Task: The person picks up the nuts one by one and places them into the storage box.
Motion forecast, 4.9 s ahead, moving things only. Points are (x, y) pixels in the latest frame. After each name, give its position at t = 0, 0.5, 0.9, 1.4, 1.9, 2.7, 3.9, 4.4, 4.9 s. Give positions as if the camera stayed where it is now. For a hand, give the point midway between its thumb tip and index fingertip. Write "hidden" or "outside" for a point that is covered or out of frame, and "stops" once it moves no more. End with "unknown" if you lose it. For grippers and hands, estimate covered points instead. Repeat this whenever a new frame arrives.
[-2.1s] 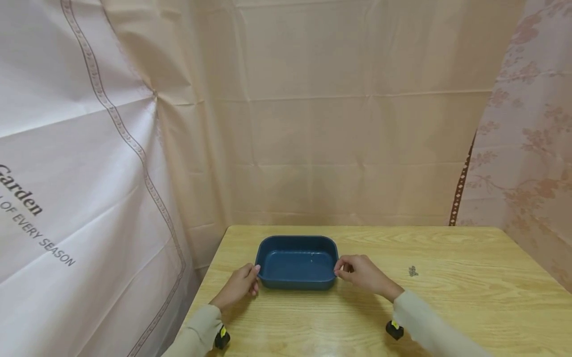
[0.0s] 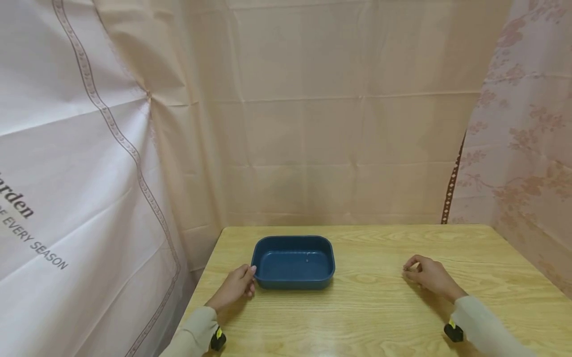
small metal nut: hidden hidden hidden (411, 273) (411, 276) (413, 275) (403, 268) (396, 265) (391, 264)
right hand: (404, 272) (411, 273) (415, 275) (413, 274) (414, 277) (416, 274) (403, 268) (397, 266) (392, 264)

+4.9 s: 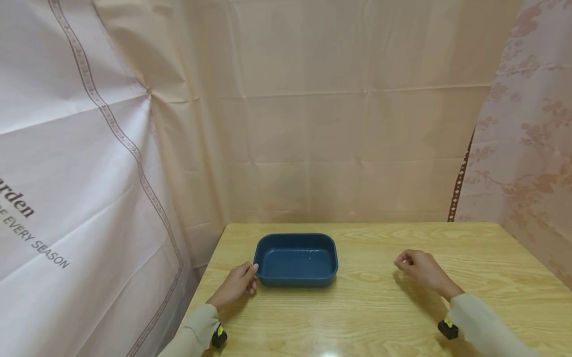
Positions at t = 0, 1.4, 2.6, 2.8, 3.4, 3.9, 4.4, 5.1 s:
small metal nut: (395, 263) (376, 262) (369, 263) (367, 264) (359, 265) (355, 267) (351, 268) (343, 271)
right hand: (396, 263) (381, 260) (371, 260) (369, 260) (362, 261) (357, 263) (352, 264) (344, 265)

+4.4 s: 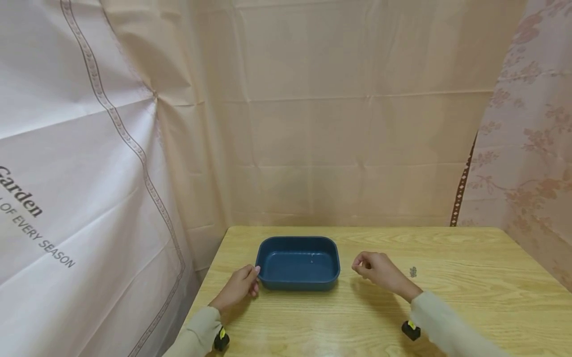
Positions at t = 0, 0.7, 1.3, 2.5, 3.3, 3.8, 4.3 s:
small metal nut: (353, 268) (345, 270) (333, 272) (328, 273) (303, 271) stops
right hand: (353, 267) (346, 268) (337, 269) (332, 271) (335, 272) (349, 266) (379, 269)

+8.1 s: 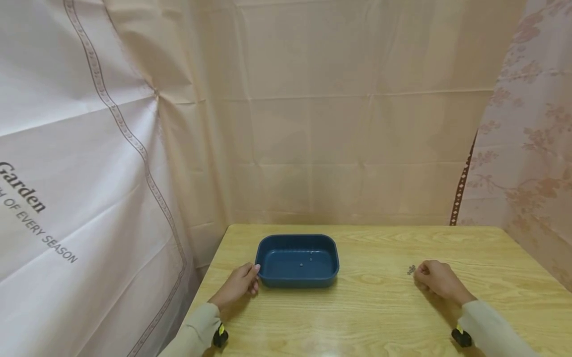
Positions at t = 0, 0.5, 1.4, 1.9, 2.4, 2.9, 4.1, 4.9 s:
small metal nut: (416, 275) (410, 273) (400, 269) (394, 268) (390, 268) (381, 267) (361, 263) (349, 265)
right hand: (418, 277) (411, 274) (401, 270) (395, 269) (390, 269) (382, 266) (362, 264) (351, 265)

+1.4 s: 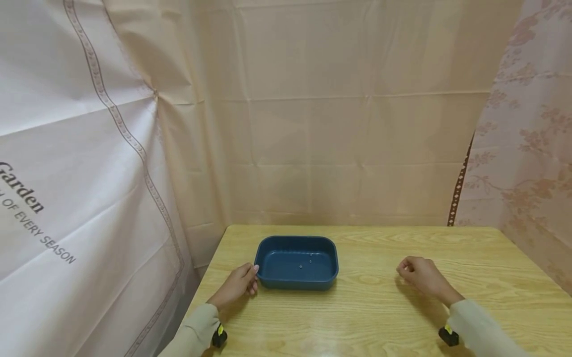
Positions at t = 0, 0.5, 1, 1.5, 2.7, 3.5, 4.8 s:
small metal nut: (399, 270) (392, 269) (388, 268) (380, 267) (360, 263) (348, 266) (334, 269)
right hand: (399, 271) (393, 269) (389, 269) (381, 267) (361, 264) (350, 266) (335, 270)

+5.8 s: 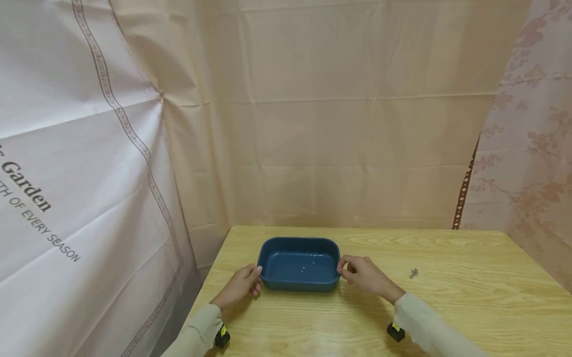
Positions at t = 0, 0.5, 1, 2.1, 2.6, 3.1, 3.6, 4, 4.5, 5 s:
right hand: (339, 271) (353, 269) (372, 270) (405, 278) (412, 281) (412, 280) (410, 278) (413, 282) stops

